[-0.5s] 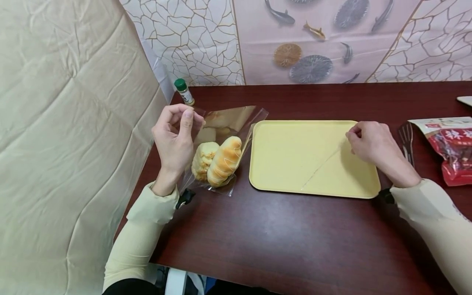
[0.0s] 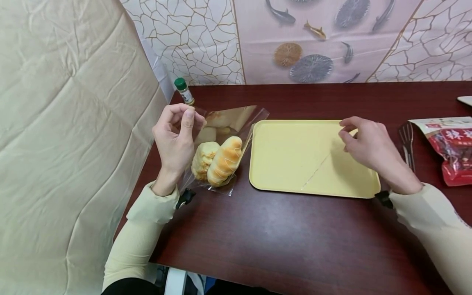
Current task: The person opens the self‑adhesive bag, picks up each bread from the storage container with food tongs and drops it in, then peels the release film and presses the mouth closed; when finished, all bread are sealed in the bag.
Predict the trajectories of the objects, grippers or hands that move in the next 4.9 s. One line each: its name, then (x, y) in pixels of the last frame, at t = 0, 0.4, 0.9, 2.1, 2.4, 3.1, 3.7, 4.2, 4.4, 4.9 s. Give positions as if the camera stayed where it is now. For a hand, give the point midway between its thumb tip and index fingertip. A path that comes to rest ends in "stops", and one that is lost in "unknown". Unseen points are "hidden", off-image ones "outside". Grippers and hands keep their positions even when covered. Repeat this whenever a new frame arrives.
left hand: (199, 110) (201, 111) (191, 112) (204, 116) (200, 116) (186, 116) (190, 124) (188, 130) (187, 131) (192, 123)
right hand: (341, 127) (287, 138) (265, 136) (267, 136) (269, 136) (272, 129) (271, 128) (273, 133) (274, 133) (282, 132)

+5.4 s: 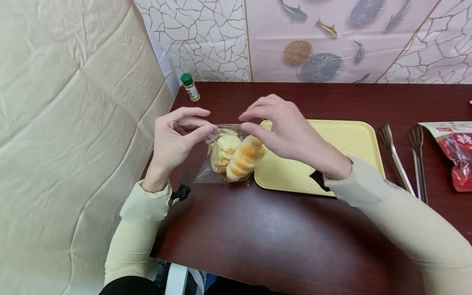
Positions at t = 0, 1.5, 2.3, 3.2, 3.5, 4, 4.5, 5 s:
clear plastic bag of bread rolls: (233, 153) (234, 155) (233, 153) (230, 151) (230, 152) (221, 163) (223, 156) (223, 151)
left hand: (216, 122) (221, 130) (215, 128) (206, 127) (204, 126) (196, 136) (203, 115) (207, 113)
right hand: (246, 125) (252, 140) (274, 141) (273, 137) (271, 136) (266, 147) (259, 128) (255, 123)

